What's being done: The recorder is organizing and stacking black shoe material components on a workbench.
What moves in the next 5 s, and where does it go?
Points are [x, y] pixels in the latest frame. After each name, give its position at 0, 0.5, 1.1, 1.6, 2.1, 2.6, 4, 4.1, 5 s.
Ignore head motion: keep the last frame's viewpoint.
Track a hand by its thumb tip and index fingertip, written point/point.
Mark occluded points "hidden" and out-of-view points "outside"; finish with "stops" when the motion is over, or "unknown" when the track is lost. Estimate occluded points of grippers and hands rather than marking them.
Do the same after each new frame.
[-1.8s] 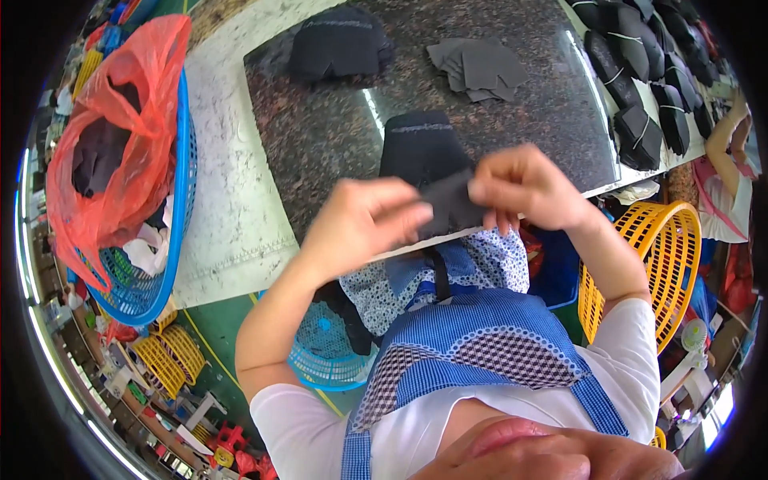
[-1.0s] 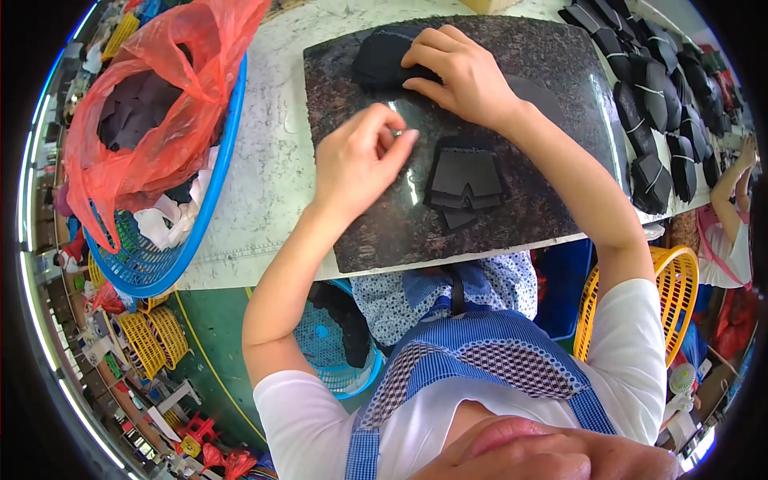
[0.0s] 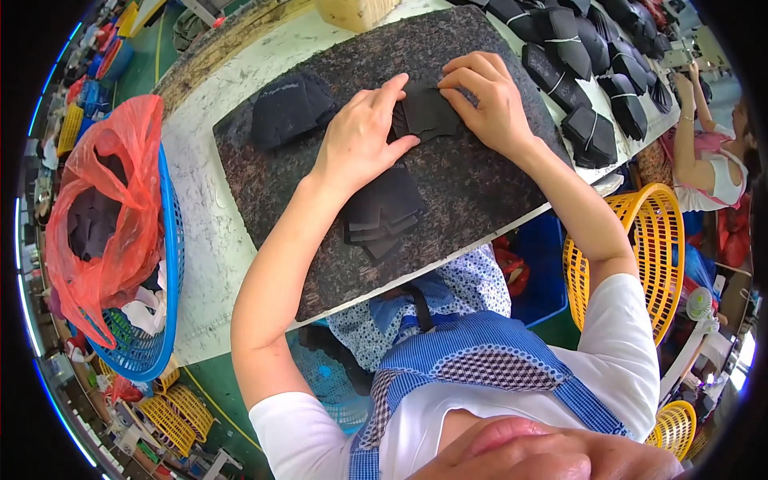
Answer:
grey notched shoe piece: [428, 109] [418, 278] [381, 192] [384, 206] hidden hidden hidden hidden hidden
black fabric shoe piece: [289, 109] [289, 109] [289, 109] [279, 120] [371, 211] [369, 186] stops
grey notched shoe piece: hidden [424, 105] [424, 105] [424, 105] [424, 105] [416, 110] [466, 155] [442, 228] [381, 206]
left hand: [411, 138]/[409, 79] [400, 275]/[392, 277] [380, 211]/[365, 199] [369, 220]/[334, 169] [318, 136]/[313, 120] [409, 156]/[409, 132] [419, 187]/[406, 150] [427, 245]/[416, 223] [376, 219]/[359, 213]
right hand: [450, 93]/[452, 85] [444, 264]/[446, 262] [405, 189]/[428, 191] [298, 116]/[296, 106] [416, 213]/[408, 204] [434, 100]/[445, 88] [481, 131]/[480, 122] [444, 222]/[446, 209] [409, 203]/[435, 202]

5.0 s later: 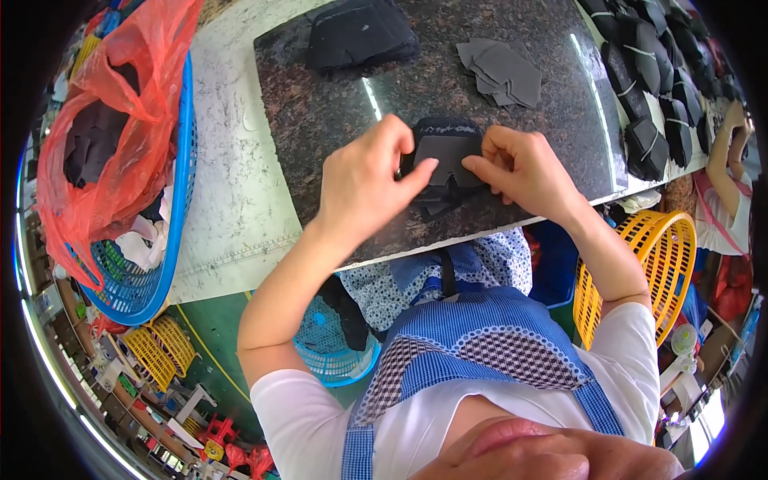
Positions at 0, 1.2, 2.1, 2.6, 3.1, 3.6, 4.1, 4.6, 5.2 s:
black fabric shoe piece: [358, 34] outside [434, 136] [434, 136] [434, 136] [434, 136] [434, 136] [434, 136] hidden
grey notched shoe piece: [506, 72] [506, 72] [491, 72] [511, 194] [440, 167] [470, 174] [448, 171] [448, 171] hidden
black fabric shoe piece: hidden [363, 34] [363, 34] [363, 34] [363, 34] [363, 34] [346, 38] [351, 20] [438, 167]
left hand: [432, 172]/[417, 161] [378, 74]/[356, 38] [479, 120]/[482, 96] [492, 208]/[485, 168] [423, 168]/[406, 186] [465, 242]/[465, 162] [388, 126]/[378, 115] [376, 79]/[368, 55] [466, 92]/[472, 52]
right hand: [471, 163]/[496, 169] [479, 5]/outside [507, 67]/[512, 59] [529, 178]/[537, 158] [464, 163]/[488, 182] [471, 149]/[496, 141] [371, 39]/[378, 27] [372, 3]/[382, 4] [507, 78]/[514, 54]

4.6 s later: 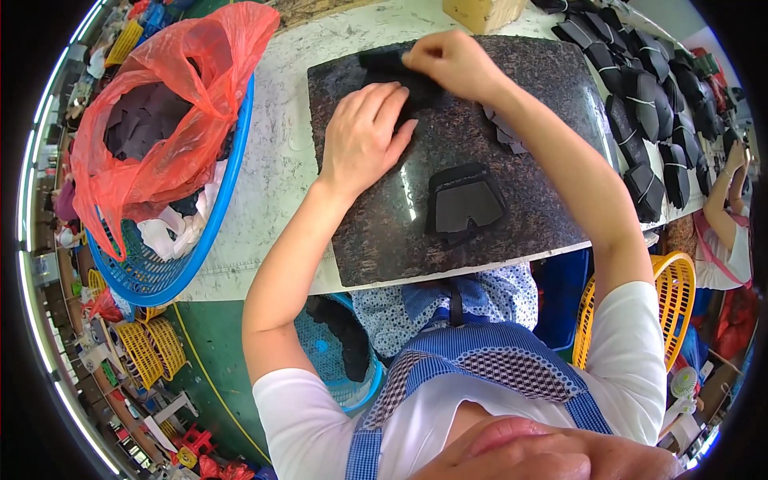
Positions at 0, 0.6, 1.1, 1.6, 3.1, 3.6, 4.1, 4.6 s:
black fabric shoe piece: [394, 65] [457, 203] [457, 203] [457, 203] [457, 203] [457, 203] [457, 203] hidden
grey notched shoe piece: [516, 122] [516, 122] [505, 121] [505, 123] [465, 194] [466, 197] [466, 197] hidden
black fabric shoe piece: hidden [401, 79] [401, 79] [401, 79] [401, 79] [394, 82] [433, 30] [483, 205]
left hand: [412, 121]/[408, 98] [486, 139]/[493, 104] [493, 142]/[493, 97] [493, 141]/[493, 96] [452, 200]/[434, 221] [440, 183]/[417, 182] [405, 112]/[397, 92] [501, 145]/[501, 108]
right hand: [413, 53]/[421, 54] [521, 128]/[528, 107] [510, 119]/[512, 101] [514, 113]/[515, 105] [482, 185]/[500, 200] [428, 101]/[440, 88] [468, 46]/[468, 39] [528, 120]/[532, 101]

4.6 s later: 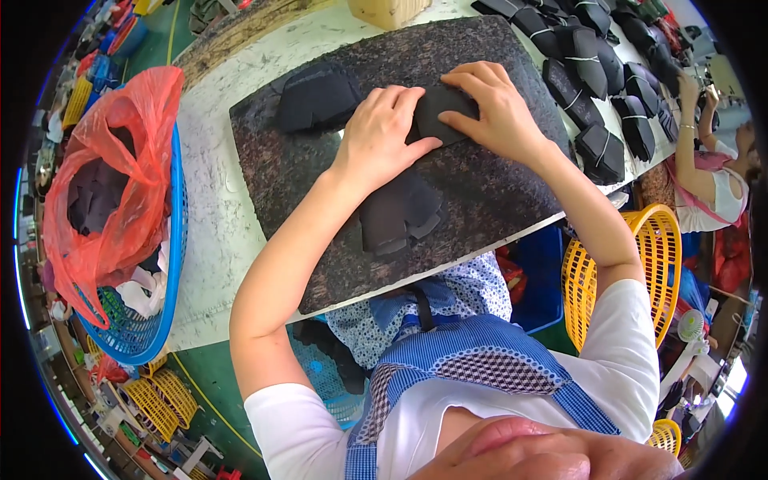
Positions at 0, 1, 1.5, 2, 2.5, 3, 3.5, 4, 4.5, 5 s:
grey notched shoe piece: [444, 112] [503, 114] [441, 187] [467, 199] hidden hidden hidden hidden hidden hidden
grey notched shoe piece: hidden [439, 110] [439, 110] [439, 110] [439, 110] [439, 110] [456, 109] [434, 274] [397, 202] [423, 199]
left hand: [433, 140]/[424, 101] [430, 144]/[417, 98] [439, 170]/[436, 132] [450, 210]/[458, 198] [424, 112]/[420, 80] [421, 131]/[423, 94] [435, 151]/[430, 116] [417, 279]/[411, 282] [386, 214]/[369, 236] [436, 276]/[410, 195]
right hand: [457, 107]/[458, 86] [522, 107]/[525, 100] [451, 151]/[456, 138] [464, 163]/[464, 172] [519, 175]/[515, 158] [441, 135]/[437, 104] [474, 104]/[475, 95] [455, 271]/[465, 269] [415, 193]/[442, 204] [335, 107]/[338, 88]

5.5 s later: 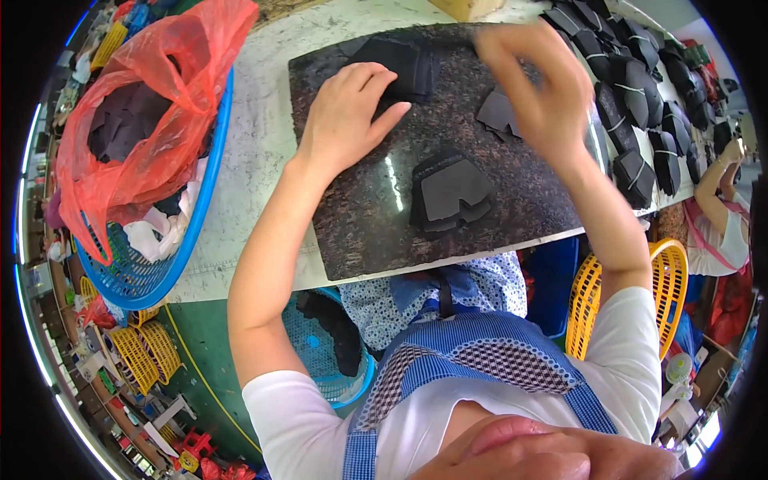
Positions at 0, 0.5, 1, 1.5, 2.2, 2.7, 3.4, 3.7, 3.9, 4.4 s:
black fabric shoe piece: [417, 121] [462, 195] [462, 195] [462, 195] [462, 195] hidden hidden hidden hidden hidden
grey notched shoe piece: [498, 113] [498, 113] [454, 135] [454, 192] [462, 193] hidden hidden hidden hidden hidden
black fabric shoe piece: [397, 66] [397, 66] [397, 66] [397, 66] [381, 65] [451, 185] [447, 193] stops
left hand: [402, 106]/[391, 76] [489, 110]/[485, 91] [440, 153]/[425, 132] [444, 192]/[422, 207] [409, 159]/[395, 153] [411, 98]/[403, 77] [487, 134]/[495, 94] stops
right hand: [472, 67]/[473, 47] [508, 125]/[514, 93] [532, 145]/[528, 104] [481, 187]/[493, 200] [396, 78]/[403, 63] [494, 191]/[495, 184] [512, 114]/[517, 97] [513, 110]/[519, 100] [517, 110]/[520, 102] [528, 126]/[531, 120]

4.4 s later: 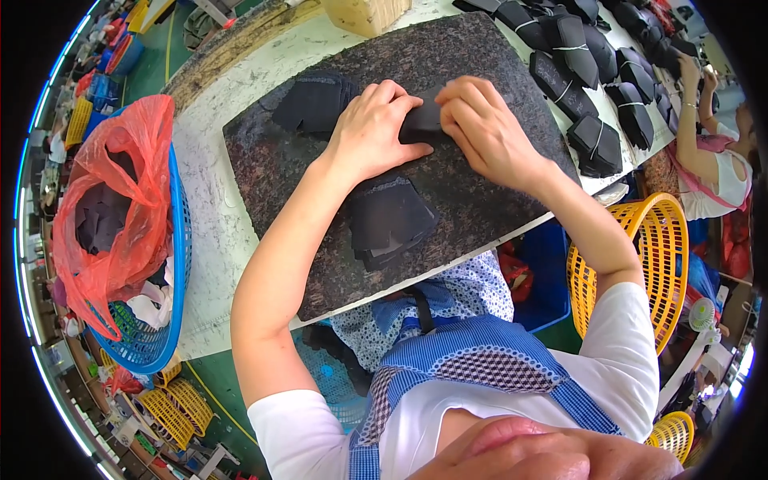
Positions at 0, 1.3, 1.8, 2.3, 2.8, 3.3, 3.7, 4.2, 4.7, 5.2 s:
grey notched shoe piece: [426, 114] [411, 214] [391, 218] [391, 218] hidden hidden hidden hidden hidden hidden
black fabric shoe piece: [311, 104] [311, 104] [307, 150] [301, 134] [389, 220] stops
stack of black fabric pieces: [314, 106] [314, 106] [304, 154] stops
grey notched shoe piece: hidden [424, 121] [424, 121] [424, 121] [424, 121] [431, 106] [404, 92] [395, 104] [390, 160] [410, 285]
left hand: [421, 148]/[418, 102] [427, 273]/[404, 207] [327, 248]/[300, 216] [339, 200]/[325, 179] [377, 153]/[367, 134] [416, 118]/[408, 106] [414, 111]/[390, 106] [402, 141]/[401, 145] [367, 177]/[362, 191] [406, 303]/[391, 282]
right hand: [455, 127]/[457, 120] [418, 204]/[445, 193] [324, 140]/[291, 117] [323, 109]/[331, 108] [437, 164]/[433, 132] [435, 101]/[436, 87] [440, 103]/[439, 89] [421, 153]/[423, 138] [467, 93]/[470, 92] [437, 267]/[436, 288]

